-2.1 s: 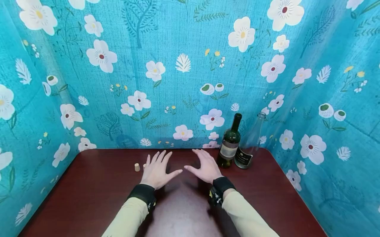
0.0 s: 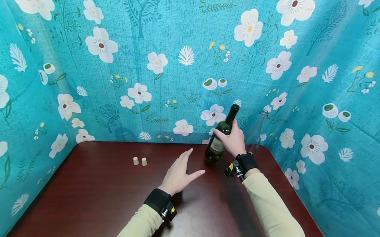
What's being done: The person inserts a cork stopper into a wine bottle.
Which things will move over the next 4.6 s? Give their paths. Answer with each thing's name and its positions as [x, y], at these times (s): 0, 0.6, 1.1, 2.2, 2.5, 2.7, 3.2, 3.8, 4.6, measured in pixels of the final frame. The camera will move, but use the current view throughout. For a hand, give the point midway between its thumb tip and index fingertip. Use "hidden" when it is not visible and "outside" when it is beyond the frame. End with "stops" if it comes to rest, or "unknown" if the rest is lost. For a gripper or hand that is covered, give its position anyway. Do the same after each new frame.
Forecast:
dark green wine bottle: [221, 136] [205, 140] [193, 153] [187, 169] stops
left hand: [194, 159] [197, 146] [189, 154] [184, 170] [184, 171] [177, 175] [132, 151] [134, 159] [129, 152]
right hand: [217, 124] [199, 127] [184, 145] [178, 162] stops

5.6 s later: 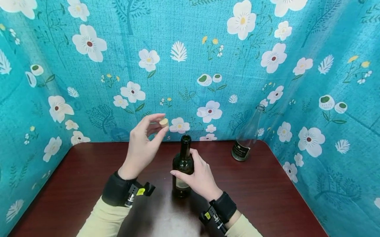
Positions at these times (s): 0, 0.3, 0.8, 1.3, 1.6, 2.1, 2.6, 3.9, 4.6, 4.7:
dark green wine bottle: [183, 168] [183, 168] [184, 168] [184, 168] [184, 168] [184, 168] [184, 168] [173, 146] [156, 135] [156, 136]
beige cork stopper: [164, 122] [183, 124] [187, 133] [187, 135] [187, 135] [187, 135] [187, 135] [174, 107] [152, 99] [152, 99]
left hand: [162, 123] [181, 127] [184, 133] [187, 141] [186, 140] [187, 140] [182, 157] [170, 150] [154, 139] [153, 139]
right hand: [174, 160] [174, 160] [174, 160] [175, 161] [175, 162] [175, 162] [178, 167] [173, 164] [187, 170] [190, 170]

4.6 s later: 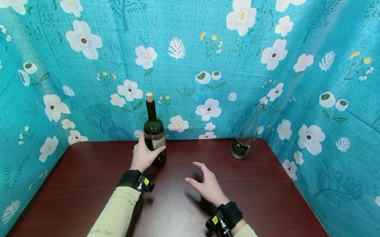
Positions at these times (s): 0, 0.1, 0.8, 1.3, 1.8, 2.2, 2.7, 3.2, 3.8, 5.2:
clear glass bottle: [246, 134] [246, 134] [246, 134] [246, 134] [246, 135] [246, 134] [245, 135] [235, 132] [212, 131] [188, 169]
left hand: [152, 138] [151, 138] [148, 140] [147, 140] [147, 140] [146, 140] [145, 139] [160, 137] [186, 138] [183, 171]
right hand: [185, 169] [189, 170] [221, 155] [251, 126] [243, 125] [244, 128] [243, 129] [232, 126] [208, 126] [181, 163]

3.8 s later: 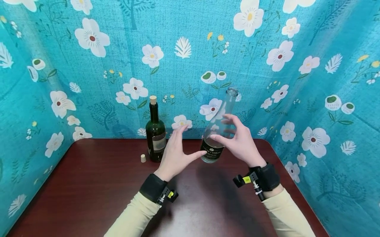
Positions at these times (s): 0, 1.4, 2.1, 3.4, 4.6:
clear glass bottle: [218, 130] [192, 167] stops
beige cork stopper: [143, 158] [143, 158] [143, 158] [143, 157] [139, 141]
left hand: [191, 137] [187, 170] [186, 173] [141, 154] [136, 139]
right hand: [213, 125] [186, 162] [185, 166] stops

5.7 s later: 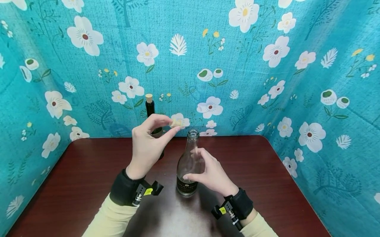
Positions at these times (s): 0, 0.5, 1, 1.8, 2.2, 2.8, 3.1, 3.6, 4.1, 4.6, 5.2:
clear glass bottle: [189, 167] [189, 167] [189, 168] [189, 167] [190, 167] [190, 166] [189, 167] [190, 167] [190, 166] [177, 161] [130, 137]
beige cork stopper: [177, 123] [191, 123] [193, 125] [193, 131] [194, 131] [194, 131] [193, 130] [193, 130] [194, 130] [180, 123] [114, 95]
left hand: [171, 125] [190, 126] [192, 127] [193, 134] [193, 135] [193, 135] [190, 140] [184, 167] [184, 169] [171, 164] [133, 147]
right hand: [183, 165] [183, 165] [183, 165] [189, 149] [193, 137] [193, 137] [191, 142] [185, 165] [184, 170] [174, 165] [162, 176]

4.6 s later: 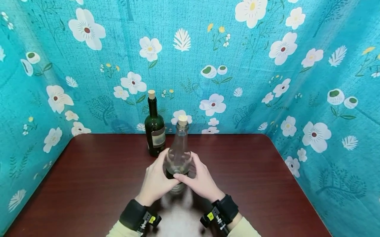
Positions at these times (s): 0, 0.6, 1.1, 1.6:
clear glass bottle: [179, 159] [132, 134] [118, 124] [125, 129]
beige cork stopper: [183, 120] [116, 91] [99, 84] [113, 91]
left hand: [173, 162] [135, 144] [119, 131] [123, 134]
right hand: [176, 163] [164, 174] [182, 174] [186, 174]

